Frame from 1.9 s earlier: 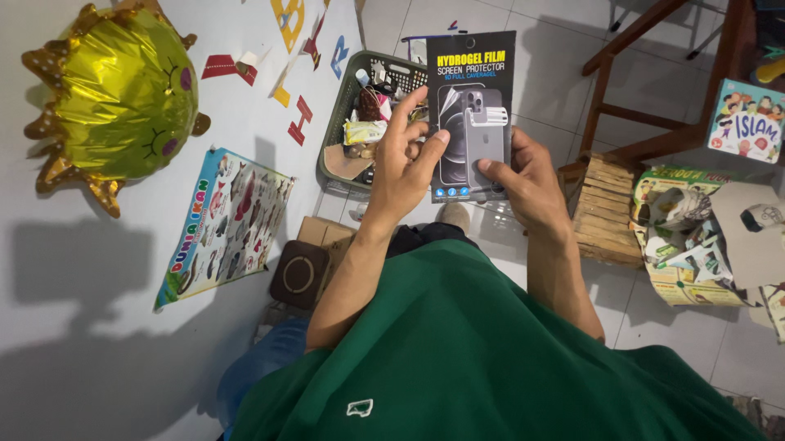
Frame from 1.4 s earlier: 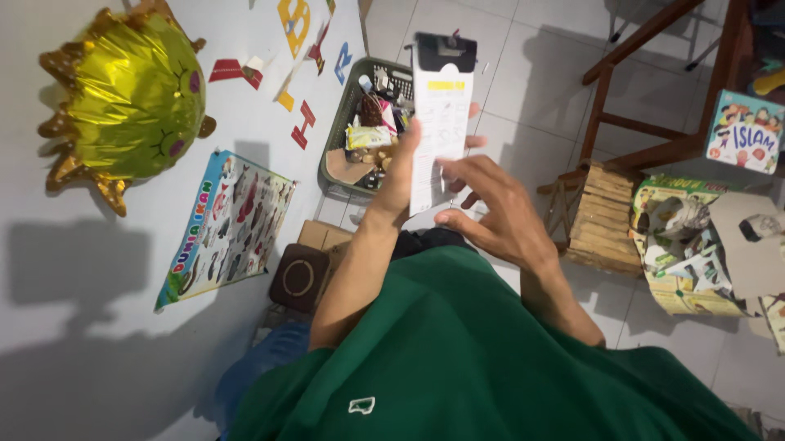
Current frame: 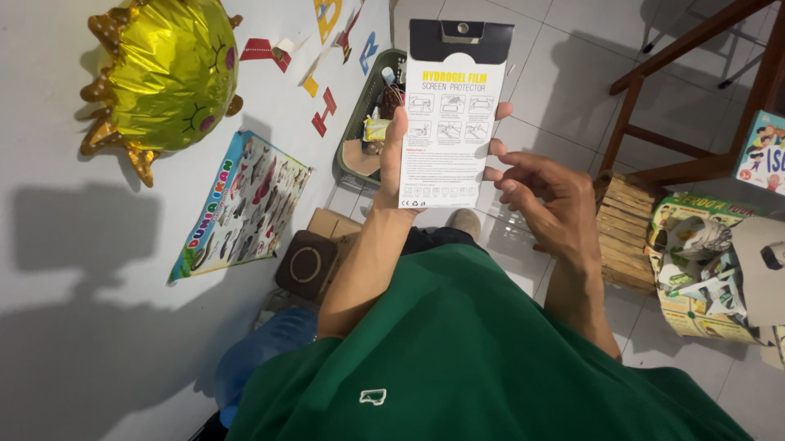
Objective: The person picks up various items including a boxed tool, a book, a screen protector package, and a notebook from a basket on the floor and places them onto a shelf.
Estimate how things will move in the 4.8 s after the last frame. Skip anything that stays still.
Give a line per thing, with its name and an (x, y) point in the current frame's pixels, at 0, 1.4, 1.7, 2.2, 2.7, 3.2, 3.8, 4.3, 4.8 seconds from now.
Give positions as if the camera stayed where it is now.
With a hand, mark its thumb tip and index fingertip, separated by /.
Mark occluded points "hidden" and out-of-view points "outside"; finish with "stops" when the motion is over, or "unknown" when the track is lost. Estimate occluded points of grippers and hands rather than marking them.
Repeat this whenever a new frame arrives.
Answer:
hydrogel screen protector package: (451, 116) (448, 112) (452, 109) (510, 89) (654, 48) (777, 34) (758, 72) outside outside
left hand: (390, 107)/(478, 89) (389, 104)/(477, 89) (397, 104)/(482, 86) (449, 89)/(533, 76) (592, 45)/(657, 43) (734, 30)/(742, 22) (695, 73)/(696, 70) (704, 33)/(745, 34) outside
right hand: (507, 183)/(506, 157) (497, 179)/(492, 159) (498, 176)/(493, 156) (522, 172)/(521, 144) (606, 140)/(605, 121) (704, 122)/(704, 99) (705, 140)/(709, 121) (749, 68)/(744, 61) outside

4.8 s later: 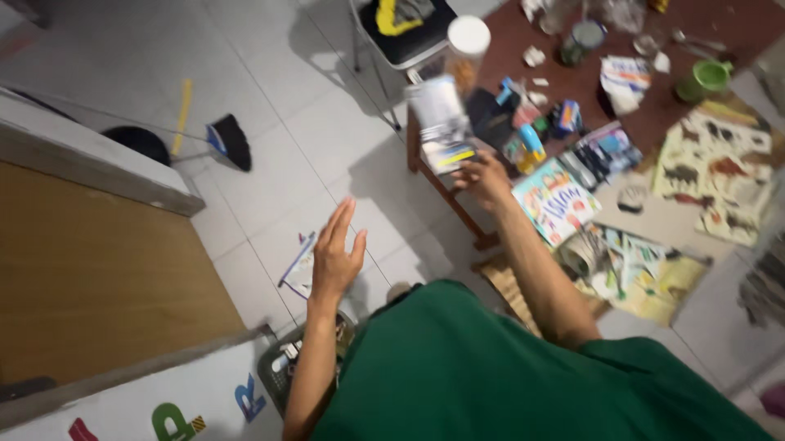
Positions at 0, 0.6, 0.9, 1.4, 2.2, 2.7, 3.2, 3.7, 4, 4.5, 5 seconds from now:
hydrogel screen protector package: (442, 125) (470, 20) (474, 24) hidden hidden hidden hidden hidden hidden hidden hidden
tan notebook with pink pages: (329, 439) (329, 439) (329, 439) (329, 439) (329, 439) (329, 439) (329, 439) (333, 437) outside outside outside
left hand: (361, 230)/(352, 199) (313, 249)/(294, 232) (329, 248)/(321, 240) (341, 380)/(325, 354) outside outside (426, 428)/(419, 418) (452, 406)/(445, 396) (464, 401)/(457, 391) outside outside
right hand: (465, 163)/(466, 147) (482, 49)/(482, 40) (469, 88)/(467, 110) (382, 286)/(383, 291) (395, 423)/(399, 422) (396, 417)/(403, 417) (372, 394)/(365, 398) (352, 415)/(340, 427) (329, 434)/outside outside outside

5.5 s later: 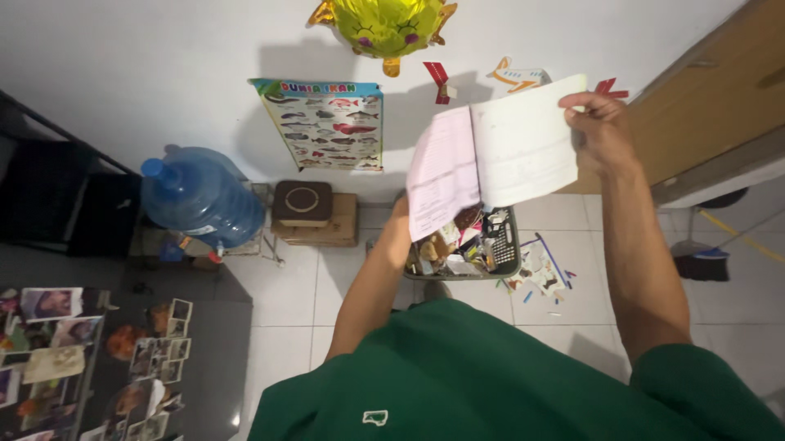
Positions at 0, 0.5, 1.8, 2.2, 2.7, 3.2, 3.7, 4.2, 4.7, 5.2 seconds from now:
tan notebook with pink pages: (485, 153) (452, 174) (297, 198) (343, 207) (273, 257) (203, 306) (90, 254) outside outside outside
left hand: (451, 163)/(448, 151) (442, 168)/(377, 139) (246, 235)/(241, 226) (326, 232)/(327, 218) (282, 277)/(296, 259) (212, 308)/(231, 283) (118, 285)/(137, 259) (11, 204)/(32, 202) (61, 242)/(80, 238) (54, 243)/(75, 234)
right hand: (566, 114)/(565, 104) (505, 148)/(488, 150) (369, 191)/(371, 191) (378, 190)/(384, 188) (344, 222)/(340, 220) (296, 255)/(286, 257) (212, 227)/(208, 234) (78, 140)/(70, 131) outside outside

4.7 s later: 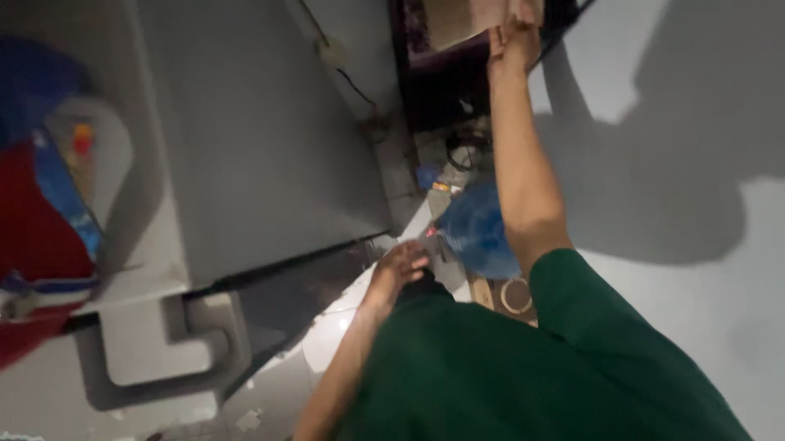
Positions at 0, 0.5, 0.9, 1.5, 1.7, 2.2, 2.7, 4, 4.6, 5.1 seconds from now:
tan notebook with pink pages: (472, 18) (466, 15) (482, 64) (482, 64) (482, 64) (482, 64) hidden hidden hidden hidden
brown plush lion toy: (498, 418) (498, 418) (498, 418) (498, 418) (498, 418) (498, 418) (498, 418) (506, 422) (507, 432) (494, 403)
left hand: (403, 248)/(413, 240) (400, 239)/(415, 233) (405, 253)/(421, 250) (428, 261)/(442, 268) (437, 307)/(447, 314) outside outside (489, 422)/(499, 434) (515, 431)/(519, 423) (503, 396)/(497, 395)
right hand: (516, 12)/outside (518, 8)/(509, 10) (536, 96)/(538, 89) (499, 437)/(503, 431) outside outside outside outside outside outside

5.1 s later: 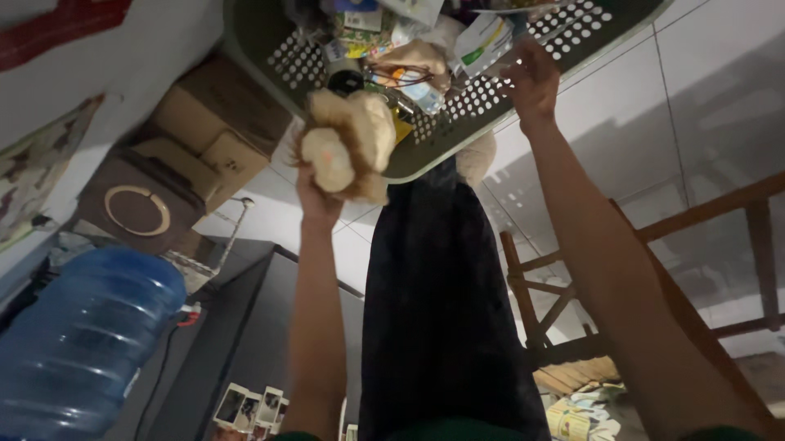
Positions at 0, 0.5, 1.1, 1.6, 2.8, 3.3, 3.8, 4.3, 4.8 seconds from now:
yellow and white baby wipes pack: (415, 9) hidden hidden hidden hidden outside outside outside outside
brown plush lion toy: (347, 143) (536, 52) outside stops
left hand: (310, 161)/(327, 147) (514, 112)/(512, 87) (400, 131)/(393, 118) (392, 123)/(393, 117) unknown
right hand: (511, 69)/(524, 41) (594, 32)/(557, 20) (466, 43)/(465, 33) unknown

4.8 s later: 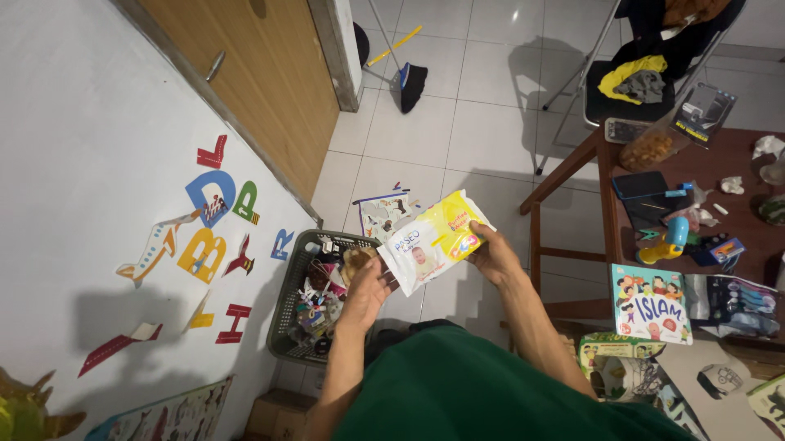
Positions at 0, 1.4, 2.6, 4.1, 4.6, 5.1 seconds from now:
yellow and white baby wipes pack: (437, 241) outside outside outside outside outside
left hand: (374, 262)/(387, 256) outside outside outside outside outside
right hand: (474, 223)/(464, 223) outside outside outside outside outside

